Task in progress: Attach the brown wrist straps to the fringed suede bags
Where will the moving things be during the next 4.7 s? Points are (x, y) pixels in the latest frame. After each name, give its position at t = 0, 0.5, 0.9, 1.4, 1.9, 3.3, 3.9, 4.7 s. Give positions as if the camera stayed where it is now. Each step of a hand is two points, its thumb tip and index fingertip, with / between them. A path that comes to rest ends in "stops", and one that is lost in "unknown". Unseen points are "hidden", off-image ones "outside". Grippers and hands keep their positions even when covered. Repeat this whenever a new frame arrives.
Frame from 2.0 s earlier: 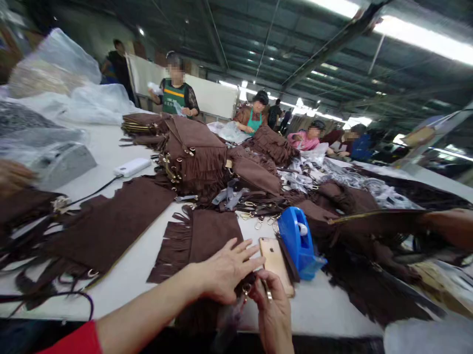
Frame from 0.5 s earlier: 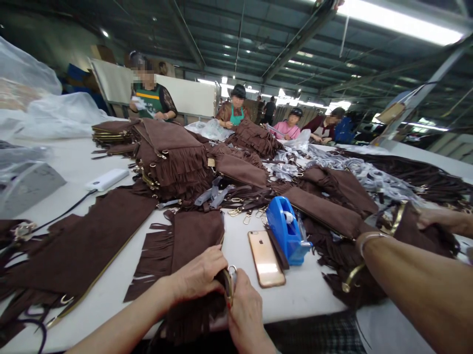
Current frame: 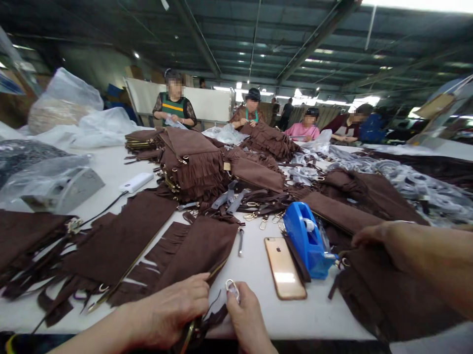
brown fringed suede bag: (188, 264) (175, 267) (172, 275) (164, 285) (160, 288) (160, 292) stops
wrist strap with gold clasp: (232, 290) (249, 286) (257, 278) (256, 277) (253, 274) (235, 269) (239, 274) (236, 270)
left hand: (188, 328)/(197, 333) (205, 307)/(213, 305) (230, 244)/(231, 240) (218, 281)/(231, 270) (231, 266)/(234, 265) (234, 268)/(231, 277) (236, 269)/(232, 282) (224, 284)/(232, 286)
right hand: (231, 291)/(227, 298) (245, 284)/(241, 285) (255, 277)/(253, 285) (256, 277)/(252, 285) (252, 274)/(250, 281) (235, 276)/(239, 256) (245, 276)/(239, 275) (242, 275)/(238, 271)

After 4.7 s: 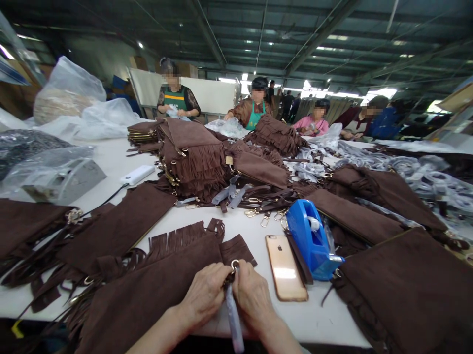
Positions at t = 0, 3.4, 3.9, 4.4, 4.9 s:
brown fringed suede bag: (155, 290) (348, 195) hidden hidden hidden
brown fringed suede bag: (260, 168) (249, 161) (243, 155) (211, 162) (150, 256)
right hand: (241, 273)/(237, 269) (268, 181)/(270, 175) (264, 160)/(264, 161) (255, 158)/(242, 150) (170, 228)/(163, 221)

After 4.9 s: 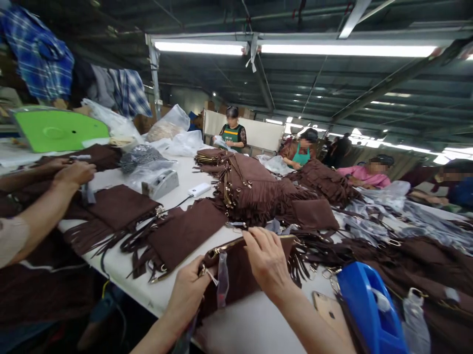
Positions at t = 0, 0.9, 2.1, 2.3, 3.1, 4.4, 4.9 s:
brown fringed suede bag: (236, 267) (250, 281) (247, 291) (248, 291) (251, 292) (276, 305) (281, 307)
wrist strap with gold clasp: hidden (225, 333) (219, 341) (218, 342) outside outside outside
left hand: (215, 266)/(216, 265) (221, 331)/(228, 317) (204, 337)/(205, 336) (204, 327)/(208, 328) (223, 338)/(222, 341) outside outside
right hand: (249, 248)/(244, 240) (224, 339)/(224, 330) outside/(225, 349) outside/(224, 347) (238, 353)/outside outside outside

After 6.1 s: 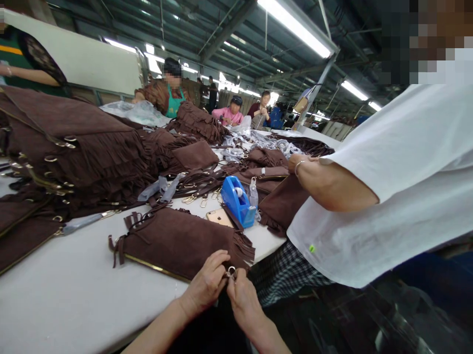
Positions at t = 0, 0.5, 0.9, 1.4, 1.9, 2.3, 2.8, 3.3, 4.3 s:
brown fringed suede bag: (183, 244) (181, 242) (183, 242) (182, 242) (187, 247) (190, 247) (190, 246) (193, 240) (117, 257)
wrist strap with gold clasp: (231, 272) (231, 278) (234, 276) (229, 278) (221, 291) (215, 285) (238, 258) (242, 260) (207, 264)
left hand: (223, 272)/(227, 277) (220, 272)/(225, 275) (225, 276)/(227, 279) (218, 277)/(223, 283) (212, 298)/(219, 286) (188, 287)/(189, 292) (165, 258)/(164, 268) (173, 237)/(165, 235) (120, 279)/(116, 292)
right hand: (233, 277)/(230, 280) (234, 283)/(230, 281) (233, 279)/(230, 280) (236, 282)/(229, 283) (226, 295)/(229, 303) (194, 301)/(189, 294) (239, 260)/(236, 263) (244, 263)/(241, 266) (209, 266)/(205, 270)

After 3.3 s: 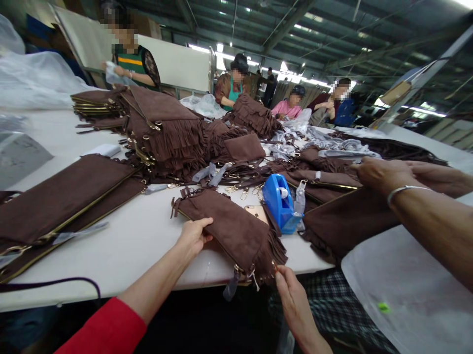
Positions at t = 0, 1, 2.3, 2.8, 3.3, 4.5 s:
brown fringed suede bag: (229, 228) (172, 222) (173, 218) (171, 220) (173, 222) (166, 220)
wrist strap with gold clasp: (276, 267) (239, 257) (239, 240) (236, 238) (217, 231) (211, 233)
left hand: (213, 220)/(208, 216) (171, 241)/(168, 250) (219, 243)/(226, 235) (217, 245)/(221, 234) (204, 236)/(205, 238) (204, 234)/(207, 242)
right hand: (279, 272)/(272, 272) (241, 259)/(236, 261) (241, 243)/(238, 242) (240, 243)/(236, 245) (221, 236)/(220, 237) (213, 237)/(213, 240)

